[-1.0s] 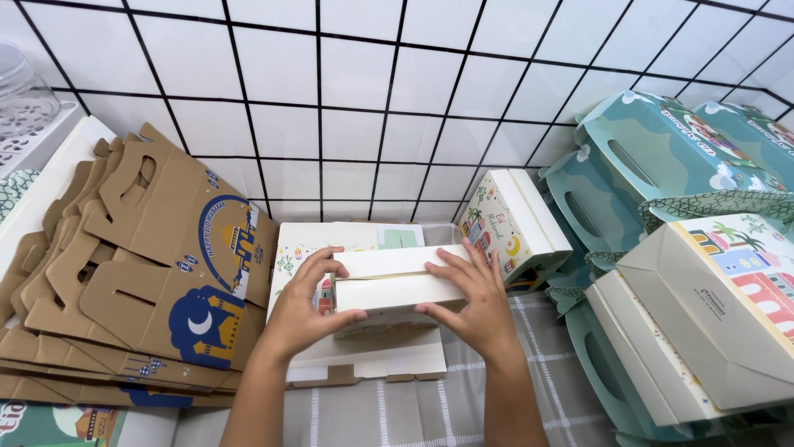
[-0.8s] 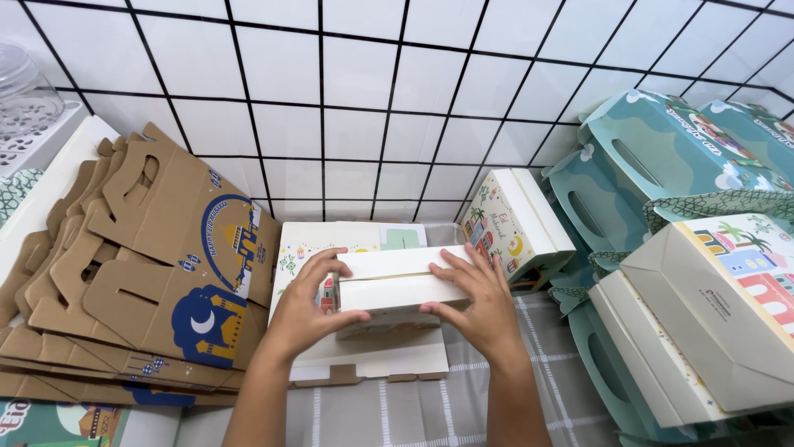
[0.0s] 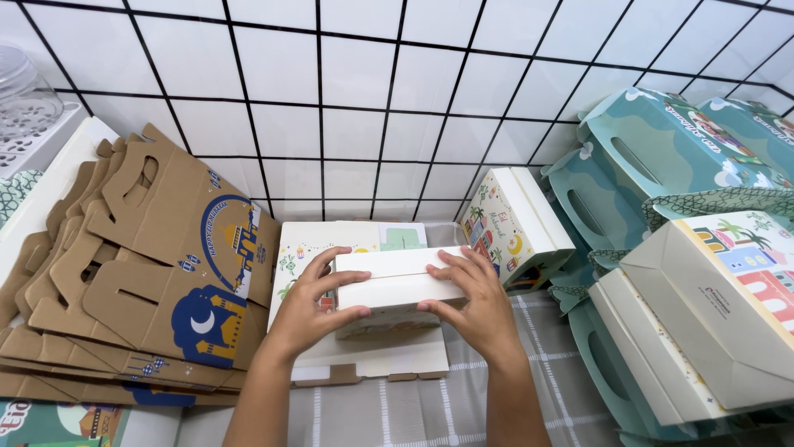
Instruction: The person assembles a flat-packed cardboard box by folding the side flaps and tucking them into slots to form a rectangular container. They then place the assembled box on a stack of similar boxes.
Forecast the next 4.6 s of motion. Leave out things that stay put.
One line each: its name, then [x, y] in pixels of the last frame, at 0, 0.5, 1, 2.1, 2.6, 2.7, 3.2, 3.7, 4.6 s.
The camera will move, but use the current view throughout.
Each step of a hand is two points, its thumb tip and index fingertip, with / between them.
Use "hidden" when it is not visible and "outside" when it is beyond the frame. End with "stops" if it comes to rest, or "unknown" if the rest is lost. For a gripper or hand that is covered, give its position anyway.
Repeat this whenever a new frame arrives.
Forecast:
white Eid Mubarak gift box: [399, 288] [408, 298] [427, 304] [384, 281] [393, 256] [419, 237] [573, 191] [592, 189] [582, 178]
left hand: [370, 315]/[368, 278] [377, 331]/[344, 234] [381, 367]/[363, 248] [295, 272]/[324, 263] [304, 260]/[293, 225] [304, 260]/[292, 223] [323, 267]/[297, 225] [330, 267]/[302, 225] [334, 269]/[305, 226]
right hand: [418, 305]/[430, 273] [425, 342]/[445, 264] [482, 339]/[488, 263] [449, 341]/[453, 262] [443, 311]/[474, 256] [438, 300]/[482, 247] [535, 253]/[600, 245] [549, 247]/[609, 237] [528, 248]/[603, 241]

